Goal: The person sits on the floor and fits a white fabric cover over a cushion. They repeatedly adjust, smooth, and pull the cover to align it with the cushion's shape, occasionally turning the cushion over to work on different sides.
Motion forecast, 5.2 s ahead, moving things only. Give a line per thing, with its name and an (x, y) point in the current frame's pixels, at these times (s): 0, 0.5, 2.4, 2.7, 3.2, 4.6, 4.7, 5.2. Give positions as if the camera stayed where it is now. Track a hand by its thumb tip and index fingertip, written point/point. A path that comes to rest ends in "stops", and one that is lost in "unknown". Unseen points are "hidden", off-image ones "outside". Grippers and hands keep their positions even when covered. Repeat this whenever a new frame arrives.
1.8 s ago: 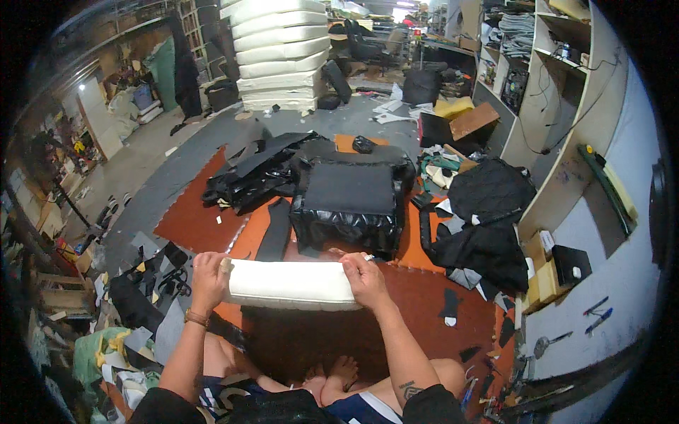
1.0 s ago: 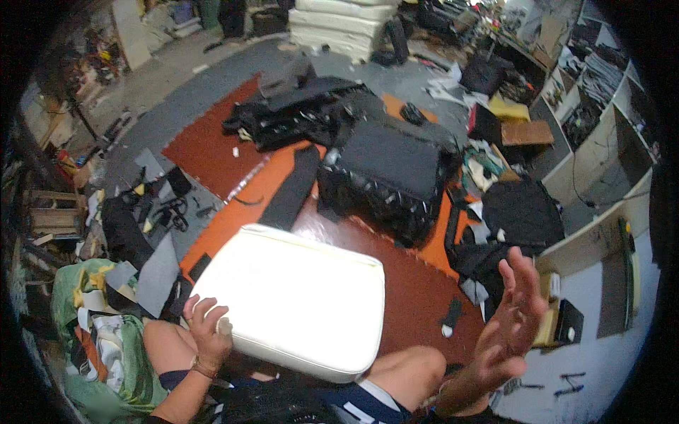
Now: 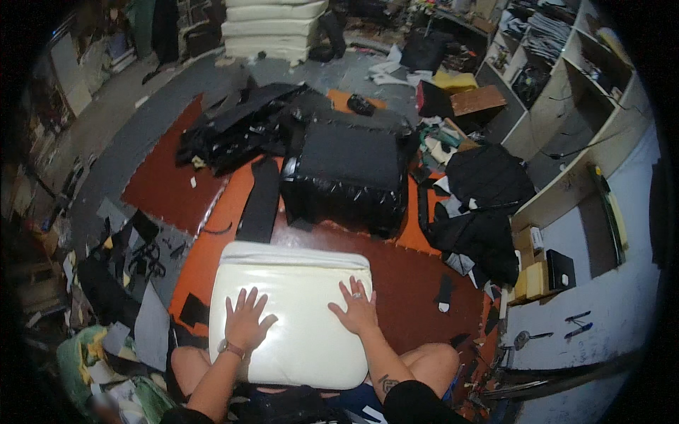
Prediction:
white covered cushion: (292, 315) (293, 314) (285, 314) (282, 304) stops
left hand: (277, 317)/(265, 295) (280, 284)/(275, 279) (246, 254)/(239, 256) (240, 242)/(242, 252) (244, 254)/(239, 254) (245, 261)/(237, 254) (247, 265)/(235, 251) (245, 256)/(237, 248)
right hand: (331, 305)/(344, 283) (367, 271)/(370, 265) (256, 257)/(255, 248) (248, 253)/(249, 245) (248, 249)/(252, 248) (250, 246)/(254, 247) (248, 251)/(252, 253) (246, 253)/(252, 248)

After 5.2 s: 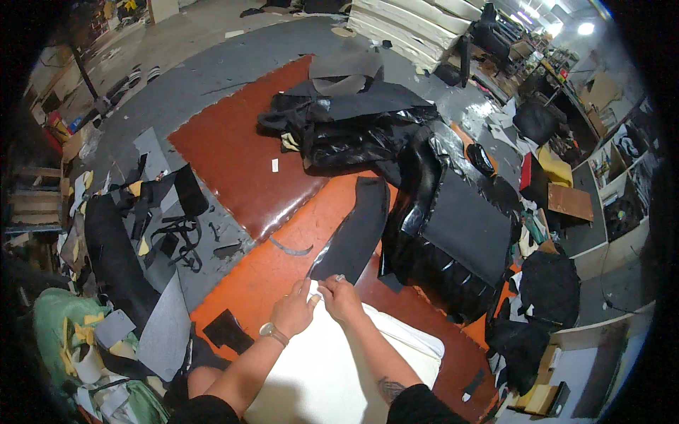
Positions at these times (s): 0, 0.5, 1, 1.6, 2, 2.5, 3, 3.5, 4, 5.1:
white covered cushion: (339, 363) (338, 359) (337, 359) (339, 357) (339, 360) (337, 362) (338, 360) (337, 359) (355, 368) (343, 368)
left hand: (316, 299)/(306, 281) (314, 295)/(306, 283) (306, 283)/(307, 284) (316, 267)/(309, 278) (315, 264)/(306, 275) (313, 270)/(303, 282) (313, 265)/(304, 279) (317, 260)/(307, 271) (308, 280)/(302, 275) (247, 364)/(246, 365)
right hand: (316, 291)/(322, 285) (321, 293)/(323, 290) (320, 280)/(322, 283) (320, 272)/(322, 276) (319, 292)/(322, 290) (315, 283)/(319, 287) (320, 290)/(321, 289) (320, 285)/(323, 289) (321, 298)/(327, 290) (413, 386)/(398, 384)

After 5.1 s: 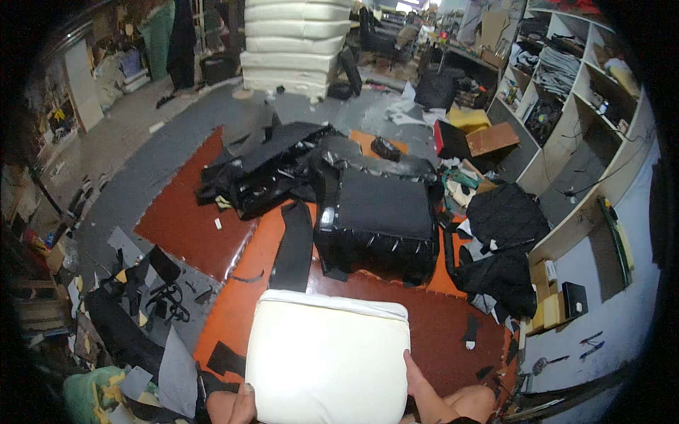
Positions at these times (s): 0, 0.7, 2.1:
white covered cushion: (329, 358) (276, 313) (230, 315)
left hand: (246, 376)/(250, 383) (270, 355)/(249, 330) (203, 336)/(187, 311)
right hand: (403, 354)/(394, 359) (289, 374)/(282, 388) (251, 311)/(264, 286)

